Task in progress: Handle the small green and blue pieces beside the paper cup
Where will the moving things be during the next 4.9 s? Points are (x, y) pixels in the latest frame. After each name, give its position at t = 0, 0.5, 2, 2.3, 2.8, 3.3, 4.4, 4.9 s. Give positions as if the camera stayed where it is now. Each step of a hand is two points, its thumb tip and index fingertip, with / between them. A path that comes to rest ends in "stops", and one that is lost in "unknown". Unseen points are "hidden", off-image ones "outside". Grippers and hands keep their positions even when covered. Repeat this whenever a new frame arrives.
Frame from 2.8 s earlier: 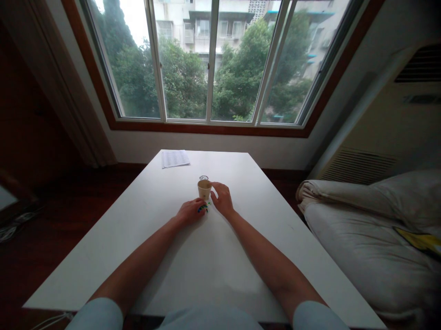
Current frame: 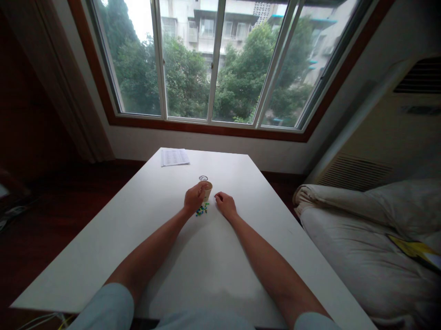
left hand: (204, 189)/(207, 185) (205, 195)/(211, 187) (199, 213)/(200, 206) (199, 209)/(200, 205) (199, 205)/(198, 205) (197, 203)/(197, 203) (196, 202)/(196, 204) (191, 205)/(197, 206)
right hand: (218, 197)/(216, 199) (216, 198)/(214, 199) (207, 208)/(207, 206) stops

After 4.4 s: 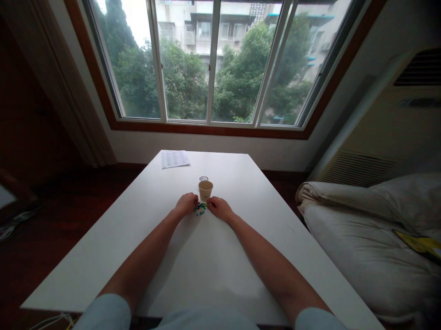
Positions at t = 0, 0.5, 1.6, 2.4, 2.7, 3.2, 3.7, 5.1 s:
left hand: (197, 202)/(197, 204) (192, 205)/(198, 206) (193, 206)/(195, 207) (196, 207)/(199, 209) (194, 206)/(198, 207) (195, 200)/(199, 199) (198, 194)/(200, 195) (199, 192)/(203, 194)

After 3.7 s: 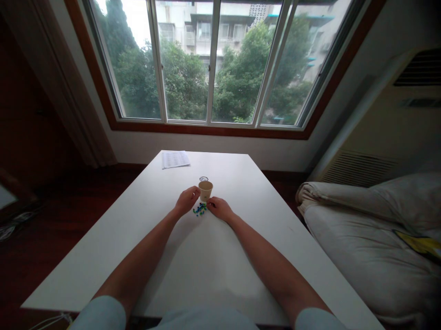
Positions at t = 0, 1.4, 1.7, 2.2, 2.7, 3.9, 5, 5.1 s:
left hand: (198, 194)/(200, 195) (199, 192)/(203, 194) (199, 193)/(204, 193) (205, 192)/(211, 185) (209, 199)/(213, 190) (197, 203)/(198, 203) (203, 208)/(205, 207) (205, 212)/(206, 207)
right hand: (209, 205)/(208, 207) (209, 206)/(208, 207) (209, 206)/(208, 206) (210, 206)/(208, 206) (209, 205)/(209, 206) (207, 209)/(206, 207) (213, 197)/(211, 198) (214, 197)/(211, 197)

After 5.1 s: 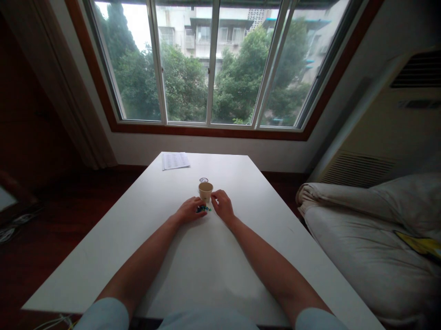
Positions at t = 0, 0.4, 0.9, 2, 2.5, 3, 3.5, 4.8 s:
left hand: (205, 213)/(206, 208) (204, 215)/(207, 208) (202, 210)/(205, 209) (199, 203)/(203, 203) (198, 197)/(201, 198) (202, 198)/(204, 199) (201, 197)/(203, 198) (204, 201)/(207, 188)

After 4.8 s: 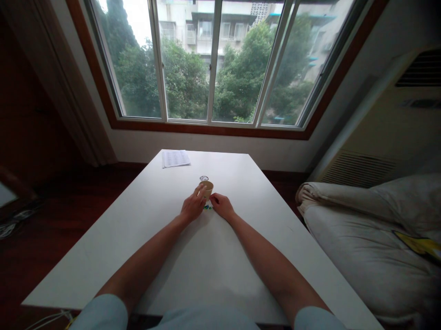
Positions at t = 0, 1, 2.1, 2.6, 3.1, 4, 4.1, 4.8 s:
left hand: (205, 199)/(207, 186) (193, 195)/(196, 195) (195, 199)/(198, 200) (200, 208)/(202, 205) (197, 215)/(201, 209) (196, 213)/(199, 207) stops
right hand: (213, 200)/(210, 200) (209, 209)/(205, 205) (207, 208)/(205, 205) (208, 209)/(208, 206) (213, 208)/(211, 207) (211, 204)/(210, 205) stops

